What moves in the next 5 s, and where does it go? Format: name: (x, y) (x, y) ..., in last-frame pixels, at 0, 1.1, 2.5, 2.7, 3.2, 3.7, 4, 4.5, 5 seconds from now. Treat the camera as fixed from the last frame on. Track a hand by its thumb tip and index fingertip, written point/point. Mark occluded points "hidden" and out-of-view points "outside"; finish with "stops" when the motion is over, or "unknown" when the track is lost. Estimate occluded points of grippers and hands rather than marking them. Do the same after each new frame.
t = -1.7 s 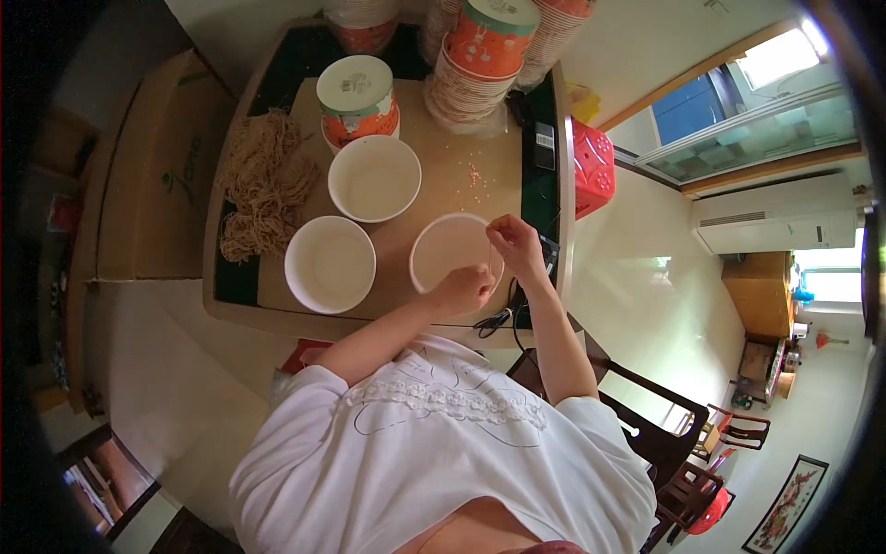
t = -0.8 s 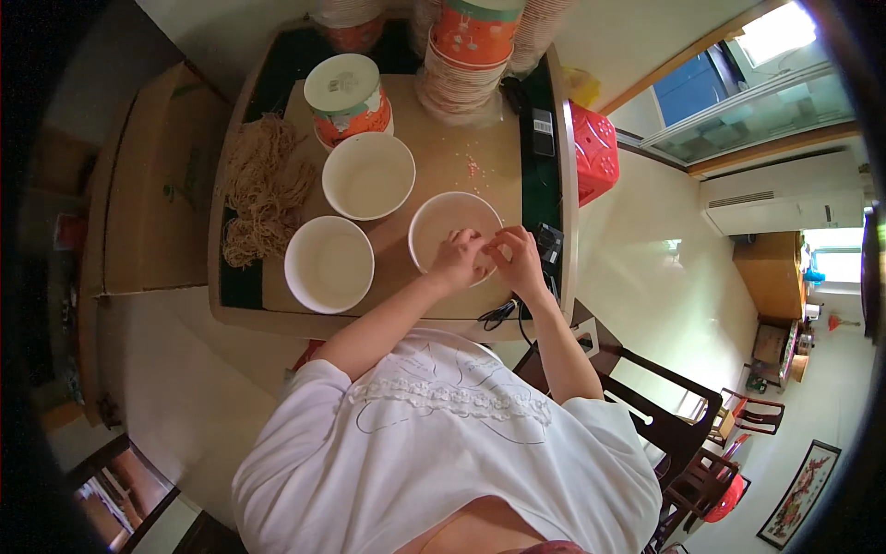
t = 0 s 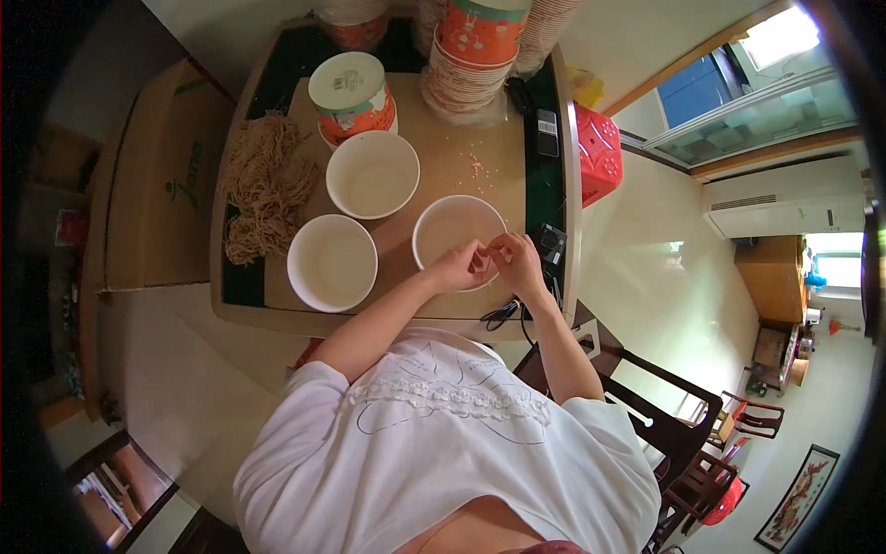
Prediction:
orange paper bucket with white interior: (457, 238) (454, 239) (456, 236) (456, 236) (458, 231) (432, 241) stops
piece of tan twine: (486, 251) (482, 258) (475, 259) (476, 261) (479, 267) (480, 257) (477, 255) stops
left hand: (489, 270)/(481, 258) (479, 274)/(472, 269) (475, 277)/(473, 271) (473, 277)/(470, 274) (480, 279)/(473, 275) (473, 254)/(472, 257) stops
right hand: (493, 252)/(494, 248) (489, 261)/(490, 256) (484, 269)/(476, 258) (480, 269)/(473, 260) (488, 269)/(486, 265) (483, 266)/(485, 260) (482, 262)/(481, 255) stops

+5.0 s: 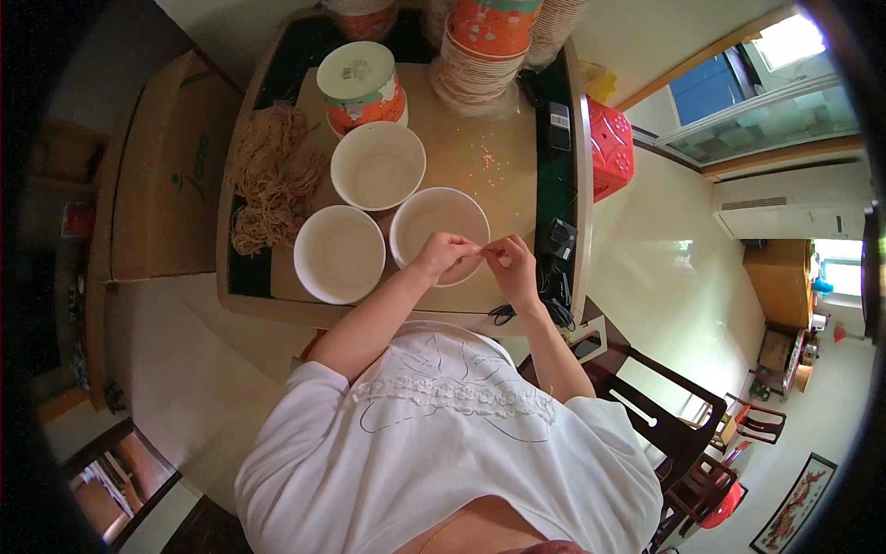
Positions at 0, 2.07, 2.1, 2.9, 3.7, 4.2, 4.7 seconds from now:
orange paper bucket with white interior: (439, 234) (440, 239) (440, 239) (434, 239) (434, 235) (493, 284) (485, 288)
piece of tan twine: (482, 251) (476, 248) (477, 248) (483, 247) (484, 247) (485, 217) (488, 223)
left hand: (477, 249)/(478, 251) (470, 248)/(469, 244) (470, 247)/(469, 243) (480, 246)/(474, 243) (480, 257)/(473, 256) (479, 206)/(473, 201) (493, 211)/(484, 212)
right hand: (487, 254)/(487, 250) (486, 257)/(490, 253) (486, 257)/(490, 253) (482, 255)/(486, 252) (488, 248)/(490, 244) (497, 231)/(497, 228) (488, 237)/(489, 232)

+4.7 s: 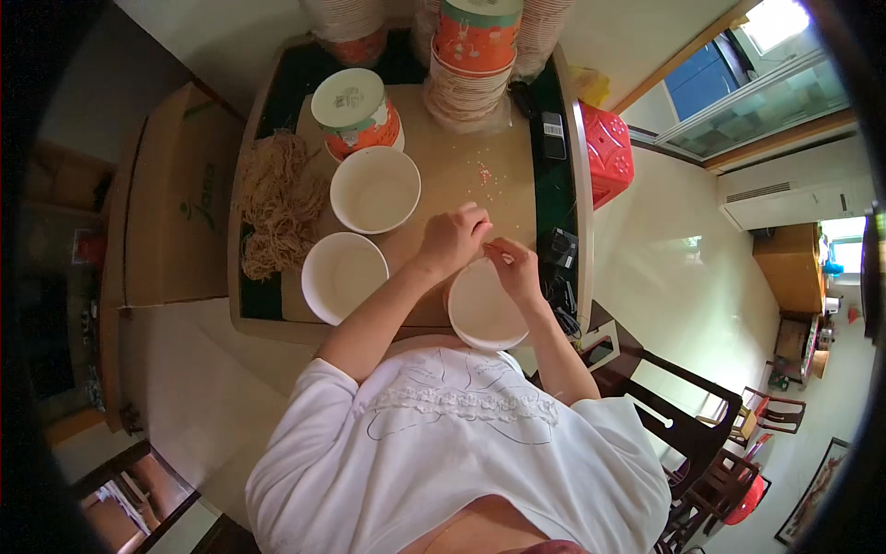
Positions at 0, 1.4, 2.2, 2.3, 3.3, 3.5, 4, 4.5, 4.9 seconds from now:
orange paper bucket with white interior: (487, 302) (472, 257) (472, 257) (472, 257) (472, 257) (472, 257) (458, 238) stops
piece of tan twine: (486, 238) (455, 252) (458, 265) (458, 263) (477, 283) (479, 274) (453, 254) (439, 244) (437, 247)
left hand: (489, 226)/(481, 228) (444, 283)/(456, 272) (450, 300)/(458, 283) (456, 302)/(464, 288) (486, 313)/(481, 313) (504, 302)/(494, 304) (481, 286)/(487, 267) (468, 264)/(477, 247) (472, 271)/(484, 251)
right hand: (488, 251)/(488, 246) (455, 320)/(443, 308) (482, 303)/(487, 297) (479, 307)/(484, 301) (490, 320)/(490, 318) (506, 310)/(506, 310) (493, 299)/(496, 296) (491, 258)/(496, 256) (491, 259)/(496, 257)

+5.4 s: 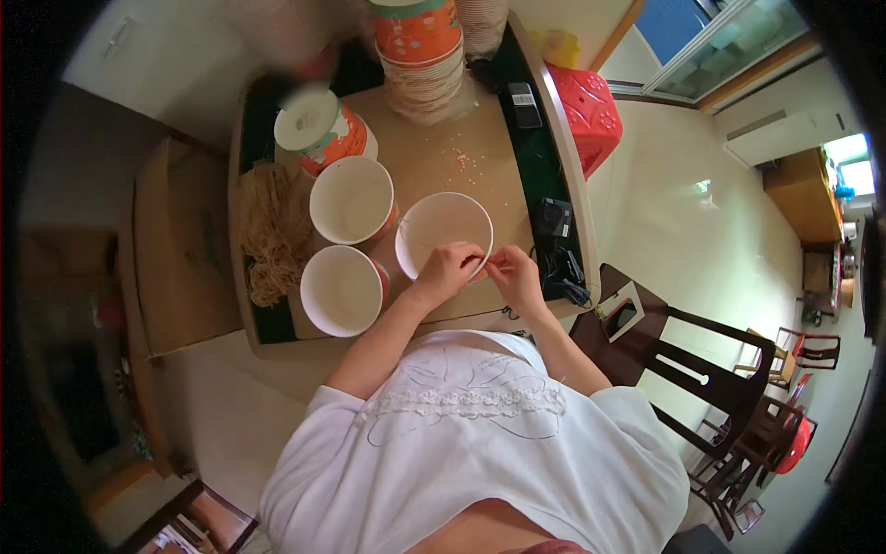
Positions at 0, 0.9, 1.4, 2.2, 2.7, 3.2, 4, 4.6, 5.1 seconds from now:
orange paper bucket with white interior: (443, 237) (455, 227) (459, 214) (441, 229) stops
piece of tan twine: (440, 251) (470, 231) (453, 216) (430, 242) (428, 239) (481, 234) (477, 229) (477, 230) (468, 225)
left hand: (478, 258)/(481, 255) (495, 258)/(495, 251) (495, 246)/(491, 240) (484, 231)/(486, 237) (482, 236)/(484, 234) (480, 234)/(483, 237) (474, 228)/(475, 231) (474, 231)/(478, 235) (462, 222)/(462, 223)
right hand: (487, 266)/(491, 262) (494, 240)/(495, 237) (496, 231)/(495, 228) (493, 238)/(491, 230) (490, 238)/(487, 233) (487, 235)/(487, 232) stops

